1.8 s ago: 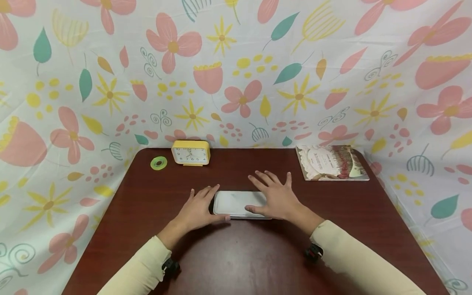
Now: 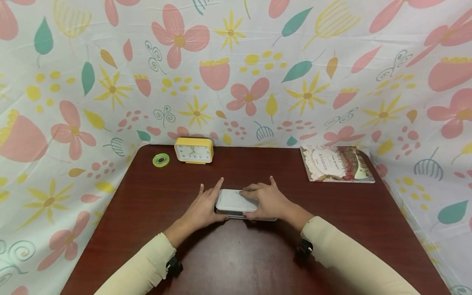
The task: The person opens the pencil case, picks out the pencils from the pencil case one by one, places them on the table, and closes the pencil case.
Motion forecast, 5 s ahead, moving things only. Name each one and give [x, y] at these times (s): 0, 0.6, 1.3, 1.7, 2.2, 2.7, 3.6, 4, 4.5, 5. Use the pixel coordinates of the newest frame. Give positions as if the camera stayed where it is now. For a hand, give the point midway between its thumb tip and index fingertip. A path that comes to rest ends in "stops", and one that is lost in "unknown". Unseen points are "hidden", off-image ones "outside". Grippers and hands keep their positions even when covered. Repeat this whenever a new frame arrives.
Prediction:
pink patterned pencil: hidden hidden hidden hidden hidden hidden hidden hidden [246, 197] [257, 191]
right hand: [249, 203] [259, 175] [278, 174] [276, 178] [272, 194] [272, 197] [246, 196] [244, 198] [244, 197] [256, 191]

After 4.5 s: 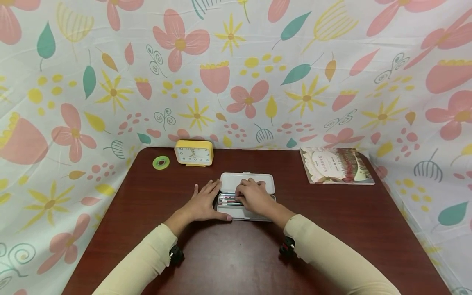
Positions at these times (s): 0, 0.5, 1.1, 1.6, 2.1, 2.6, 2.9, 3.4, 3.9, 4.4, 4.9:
pink patterned pencil: [246, 199] [257, 193] [299, 193] [314, 195] stops
right hand: [244, 199] [256, 194] [300, 194] [312, 196] [314, 195] [308, 193] [292, 193] [260, 203] [251, 201] stops

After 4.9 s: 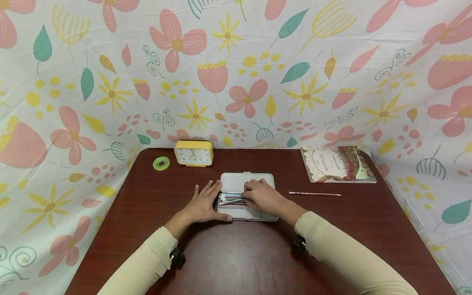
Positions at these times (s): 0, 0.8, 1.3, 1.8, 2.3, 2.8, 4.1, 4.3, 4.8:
teal patterned pencil: hidden [247, 199] [249, 196] [265, 193] [289, 190] [312, 194] stops
right hand: [251, 201] [242, 202] [246, 198] [261, 194] [285, 191] [309, 194] [312, 196] [312, 196] [293, 195]

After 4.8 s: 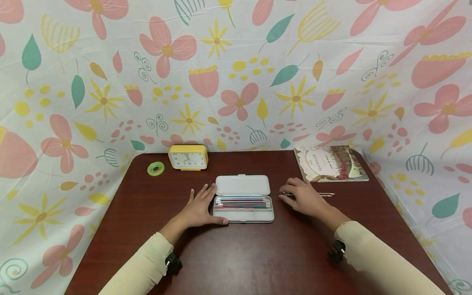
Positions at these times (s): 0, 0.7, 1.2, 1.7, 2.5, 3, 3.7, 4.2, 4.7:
red striped pencil: hidden hidden hidden hidden [242, 202] [244, 199] [268, 193] [289, 191] [305, 193]
right hand: [287, 196] [258, 202] [248, 202] [241, 202] [237, 204] [241, 200] [264, 194] [285, 192] [300, 193]

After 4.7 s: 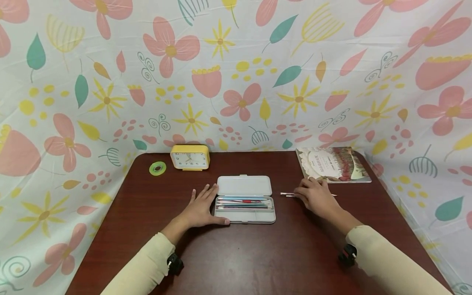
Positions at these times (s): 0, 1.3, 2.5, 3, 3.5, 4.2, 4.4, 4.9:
right hand: [302, 194] [308, 198] [278, 199] [262, 205] [260, 205] [242, 204] [241, 204] [245, 202]

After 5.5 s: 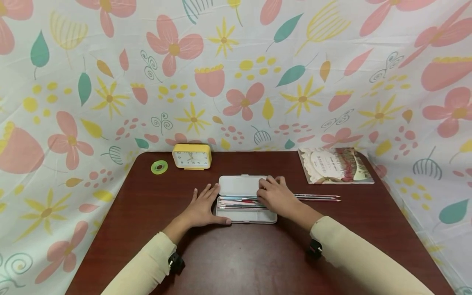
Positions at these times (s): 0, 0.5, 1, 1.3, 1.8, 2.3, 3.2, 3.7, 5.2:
teal striped pencil: [267, 197] [291, 195] [314, 199] stops
right hand: [267, 199] [290, 196] [312, 199] [313, 201] [313, 201] [310, 201] [263, 199] [255, 199] [245, 205]

